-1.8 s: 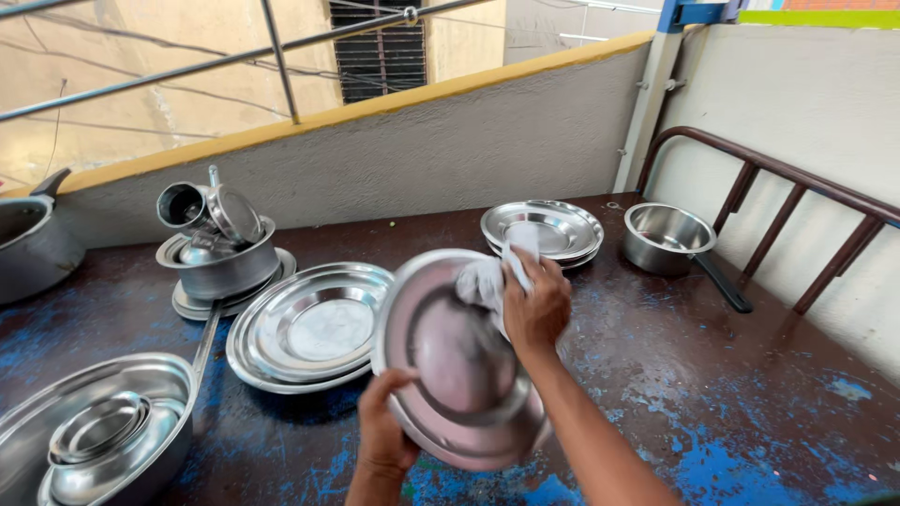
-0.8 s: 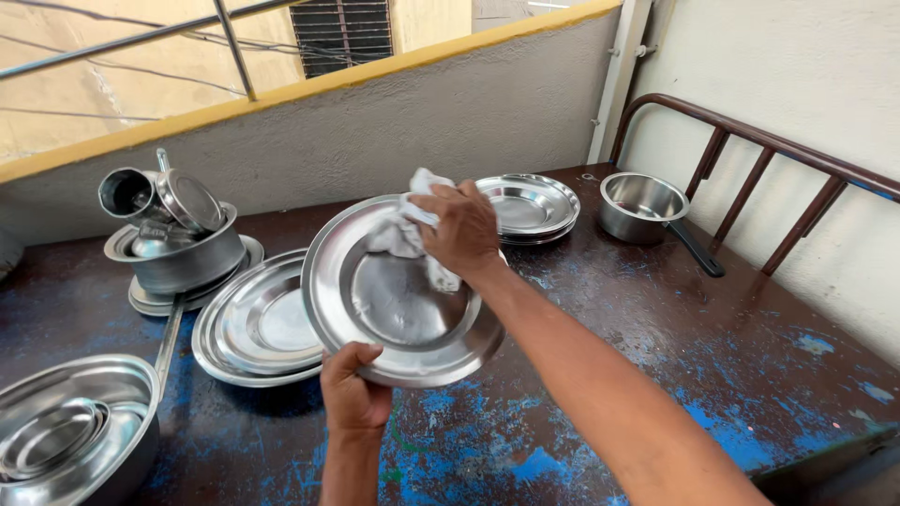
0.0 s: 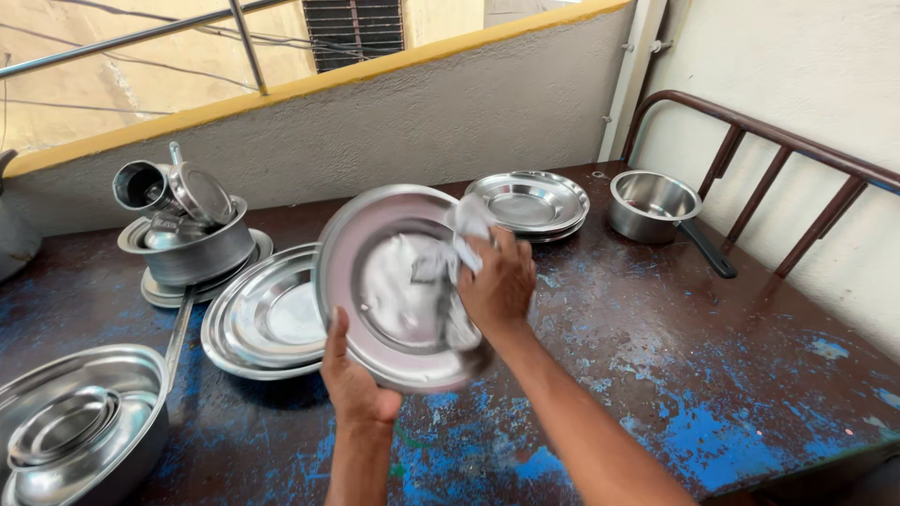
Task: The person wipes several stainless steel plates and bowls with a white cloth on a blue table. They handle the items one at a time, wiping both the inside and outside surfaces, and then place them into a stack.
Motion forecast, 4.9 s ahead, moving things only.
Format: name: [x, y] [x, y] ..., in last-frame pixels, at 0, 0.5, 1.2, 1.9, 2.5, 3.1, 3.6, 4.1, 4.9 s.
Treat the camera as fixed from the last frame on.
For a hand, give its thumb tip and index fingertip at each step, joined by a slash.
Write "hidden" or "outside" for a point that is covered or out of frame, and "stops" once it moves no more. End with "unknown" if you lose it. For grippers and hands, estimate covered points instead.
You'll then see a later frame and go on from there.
round stainless steel plate: [405, 288] [370, 284] [412, 295] [391, 302] [391, 283] [398, 282] [408, 287] [397, 293] [413, 311]
white cloth: [458, 264] [404, 330] [410, 203] [467, 311] [470, 315] [469, 319] [480, 319] [447, 347] [370, 298]
left hand: [339, 312]/[362, 290] [300, 323]/[325, 295] [365, 346]/[359, 334] [384, 358]/[365, 341] [359, 319]/[364, 308] [366, 310]/[370, 298] [365, 327]/[363, 309] [385, 343]/[371, 321] [343, 330]/[372, 310]
right hand: [462, 264]/[463, 238] [412, 357]/[412, 332] [410, 207]/[412, 183] [483, 288]/[474, 289] [480, 288]/[475, 281] [483, 293]/[478, 288] [494, 299]/[488, 292] [458, 324]/[450, 319] [354, 323]/[366, 293]

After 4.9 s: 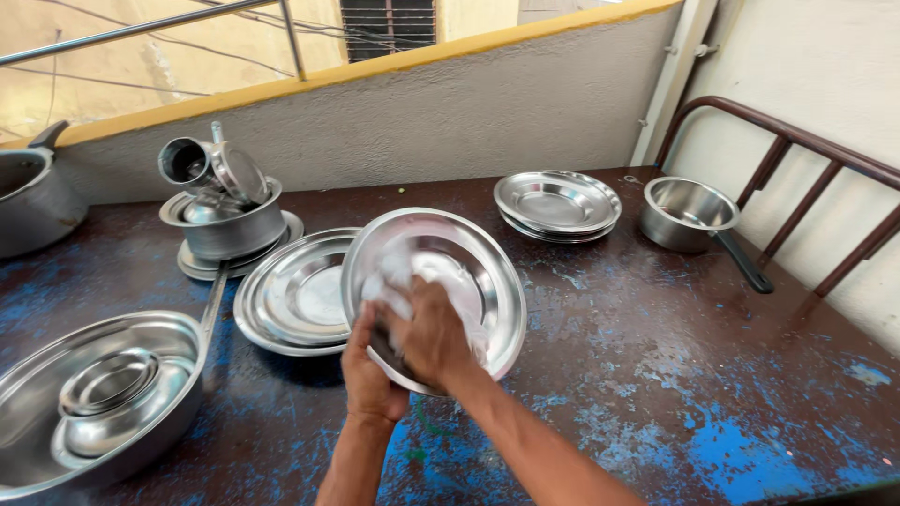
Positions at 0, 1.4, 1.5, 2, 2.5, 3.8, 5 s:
round stainless steel plate: [433, 299] [424, 291] [435, 300] [443, 312] [462, 304] [469, 301] [465, 270]
white cloth: [392, 284] [451, 325] [485, 286] [447, 322] [407, 270] [462, 270] [412, 279]
left hand: [365, 314]/[392, 296] [332, 305]/[356, 277] [349, 305]/[366, 279] [345, 319]/[383, 305] [420, 354]/[412, 323] [416, 351]/[413, 324] [373, 301]/[403, 276]
right hand: [376, 307]/[388, 279] [415, 379]/[402, 360] [467, 299]/[471, 284] [380, 377]/[381, 355] [397, 238]/[393, 228] [406, 240]/[423, 224] [377, 272]/[384, 244]

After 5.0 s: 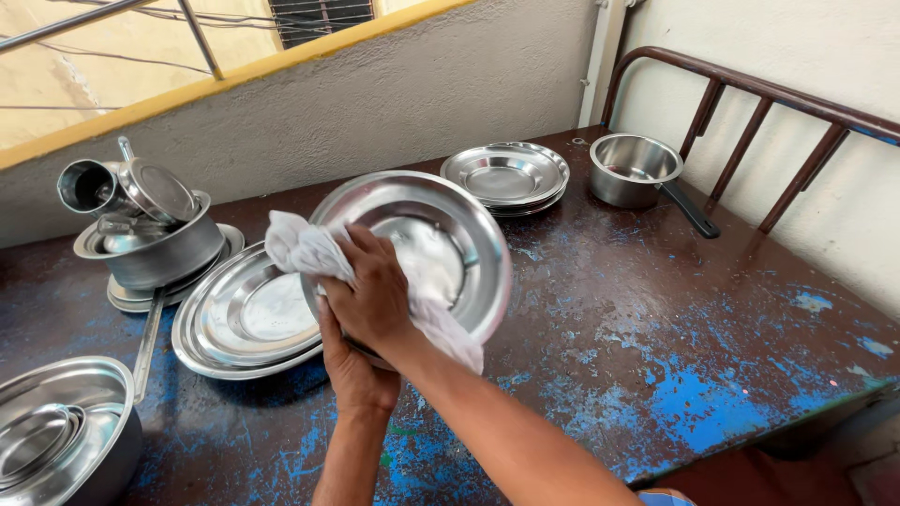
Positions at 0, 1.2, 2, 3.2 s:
round stainless steel plate: [408, 267] [500, 200] [514, 180] [514, 179]
white cloth: [363, 281] [528, 289] [529, 290] [416, 328]
left hand: [322, 310]/[355, 279] [445, 203]/[459, 200] [494, 203]/[475, 203] [349, 344]/[334, 331]
right hand: [323, 278]/[327, 248] [539, 241]/[524, 244] [548, 234]/[532, 236] [425, 277]/[403, 274]

